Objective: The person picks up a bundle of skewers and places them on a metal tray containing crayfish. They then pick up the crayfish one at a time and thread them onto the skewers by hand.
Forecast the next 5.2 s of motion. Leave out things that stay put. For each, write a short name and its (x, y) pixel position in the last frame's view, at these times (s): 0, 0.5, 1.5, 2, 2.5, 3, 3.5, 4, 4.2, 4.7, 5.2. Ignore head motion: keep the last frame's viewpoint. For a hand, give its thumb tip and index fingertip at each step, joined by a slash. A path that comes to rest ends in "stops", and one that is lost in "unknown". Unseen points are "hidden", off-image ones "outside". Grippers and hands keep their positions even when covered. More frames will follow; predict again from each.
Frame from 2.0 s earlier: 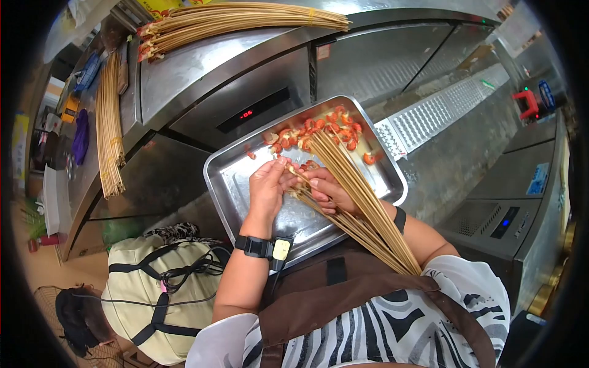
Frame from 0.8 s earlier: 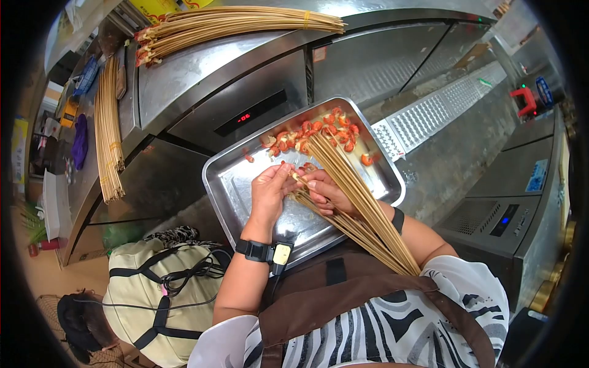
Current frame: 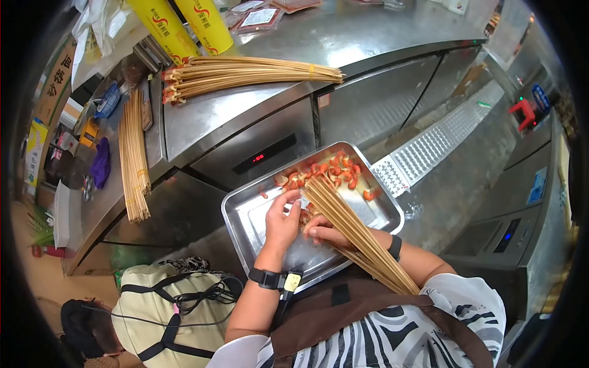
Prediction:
red crayfish tail: hidden hidden hidden (289, 201) (292, 200) (292, 202) (294, 201) (294, 203) (295, 203) (298, 206) (301, 213)
left hand: (299, 202)/(299, 194) (305, 203)/(306, 199) (290, 190)/(292, 176) (288, 202)/(288, 194) (288, 199)/(292, 194) (290, 199)/(292, 192) (289, 198)/(294, 193) (289, 198)/(294, 197) (291, 198)/(297, 198) (295, 201)/(302, 201) (296, 210)/(296, 204)
right hand: (313, 233)/(308, 236) (312, 229)/(307, 234) (314, 225)/(301, 216) (319, 219)/(306, 208) (317, 221)/(303, 210) (317, 219)/(303, 209) (317, 221)/(304, 208) (317, 223)/(304, 211) (317, 222)/(305, 211) (318, 220)/(310, 216) (318, 230)/(309, 219)

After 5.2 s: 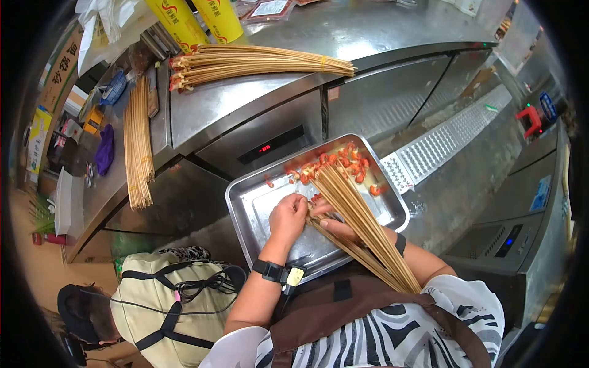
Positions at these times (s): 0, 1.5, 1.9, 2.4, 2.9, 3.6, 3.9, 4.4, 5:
red crayfish tail: hidden hidden (298, 172) (283, 193) (296, 197) (299, 197) (299, 197) (300, 199) (305, 205)
left hand: (302, 202)/(301, 196) (295, 173)/(286, 172) (297, 175)/(297, 169) (280, 190)/(281, 188) (294, 193)/(295, 188) (295, 192)/(296, 188) (294, 192)/(297, 192) (297, 194)/(299, 196) (302, 197)/(304, 199)
right hand: (324, 223)/(314, 212) (319, 217)/(317, 225) (321, 217)/(317, 223) (322, 215)/(314, 220) (323, 218)/(308, 203) (323, 218)/(308, 204) (323, 217)/(309, 203) (322, 217)/(309, 206) (323, 218)/(317, 207)

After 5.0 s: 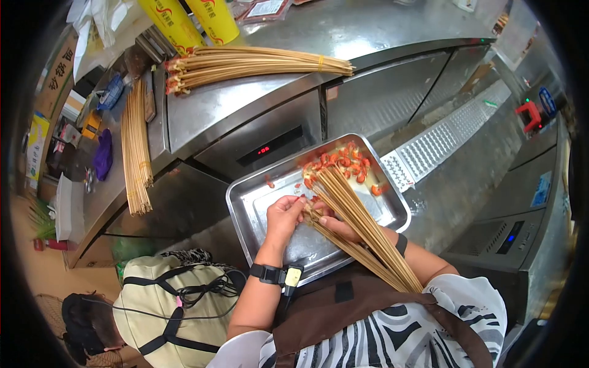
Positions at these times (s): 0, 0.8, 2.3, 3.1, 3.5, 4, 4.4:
red crayfish tail: hidden hidden hidden (308, 180) (296, 192) (302, 195) (301, 194)
left hand: (303, 199)/(305, 202) (310, 199)/(309, 195) (318, 204)/(327, 181) (313, 186)/(303, 181) (289, 195)/(293, 190) (299, 192)/(299, 184) (297, 192)/(297, 185)
right hand: (324, 220)/(318, 210) (321, 217)/(314, 216) (323, 219)/(324, 219) (326, 218)/(327, 220) (329, 215)/(318, 207) stops

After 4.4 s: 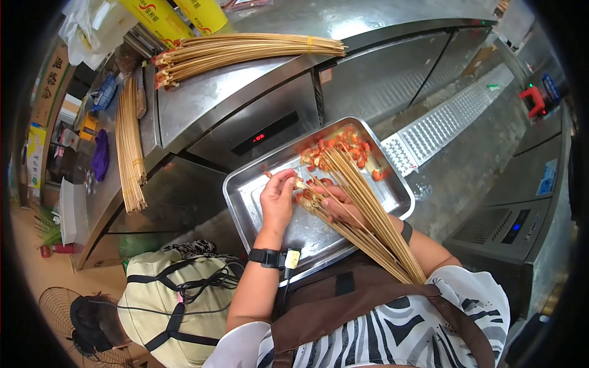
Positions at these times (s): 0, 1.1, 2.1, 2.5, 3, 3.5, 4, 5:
red crayfish tail: (297, 182) (299, 182) (301, 183) (301, 184) (305, 187) (307, 190) hidden hidden
left hand: (293, 180)/(293, 172) (294, 177)/(294, 171) (296, 177)/(300, 174) (297, 178)/(301, 179) (301, 181)/(305, 186) (303, 183)/(306, 191) (306, 189)/(307, 180) (303, 184)/(302, 167)
right hand: (325, 203)/(313, 191) (323, 205)/(312, 195) (324, 200)/(315, 194) (321, 201)/(317, 198) (321, 200)/(325, 200) (320, 207)/(323, 202) (319, 218)/(316, 217) (327, 203)/(330, 210)

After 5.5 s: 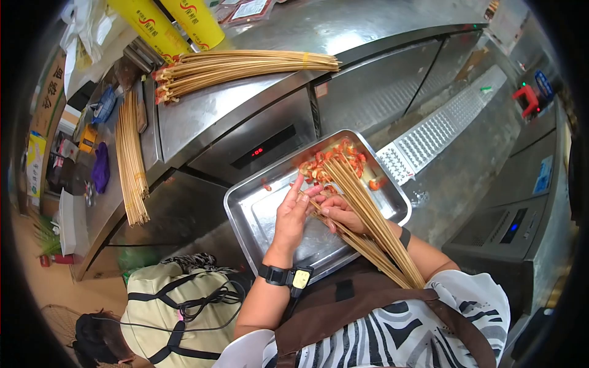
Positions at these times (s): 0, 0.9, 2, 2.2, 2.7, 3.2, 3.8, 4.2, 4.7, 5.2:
red crayfish tail: hidden hidden (291, 199) (291, 197) (292, 194) (292, 194) (297, 195) (297, 197) (302, 200) (308, 203)
left hand: (307, 195)/(303, 178) (305, 186)/(308, 179) (288, 194)/(294, 191) (286, 193)/(292, 190) (284, 190)/(288, 185) (285, 189)/(289, 185) (290, 190)/(295, 186) (293, 193)/(300, 192) (298, 196)/(306, 195) (303, 198)/(304, 199)
right hand: (326, 211)/(322, 215) (325, 218)/(311, 202) (323, 213)/(310, 203) (323, 213)/(311, 203) (323, 213)/(309, 202) (323, 216)/(308, 206) (323, 215)/(308, 205) (323, 215)/(309, 207) (323, 215)/(315, 208) (325, 221)/(315, 214)

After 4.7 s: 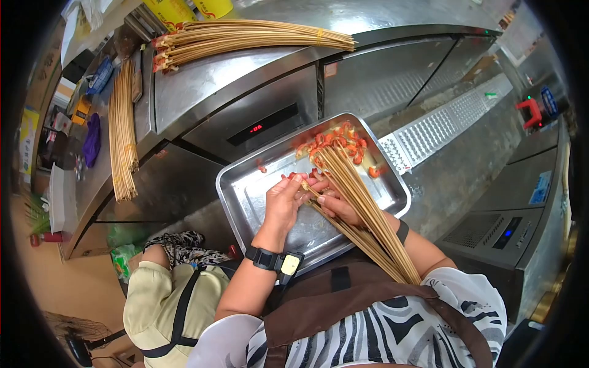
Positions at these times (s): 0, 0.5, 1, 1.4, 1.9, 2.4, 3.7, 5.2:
red crayfish tail: hidden hidden hidden hidden hidden (293, 159) (294, 173) (295, 173)
left hand: (297, 177)/(306, 177) (302, 180)/(302, 181) (314, 173)/(314, 167) (311, 178)/(308, 168) (303, 151)/(302, 145) (297, 160)/(295, 155) (290, 167)/(296, 167) (291, 169)/(298, 169)
right hand: (322, 200)/(314, 191) (325, 206)/(315, 198) (320, 210)/(312, 209) (330, 191)/(319, 195) (324, 200)/(311, 184) stops

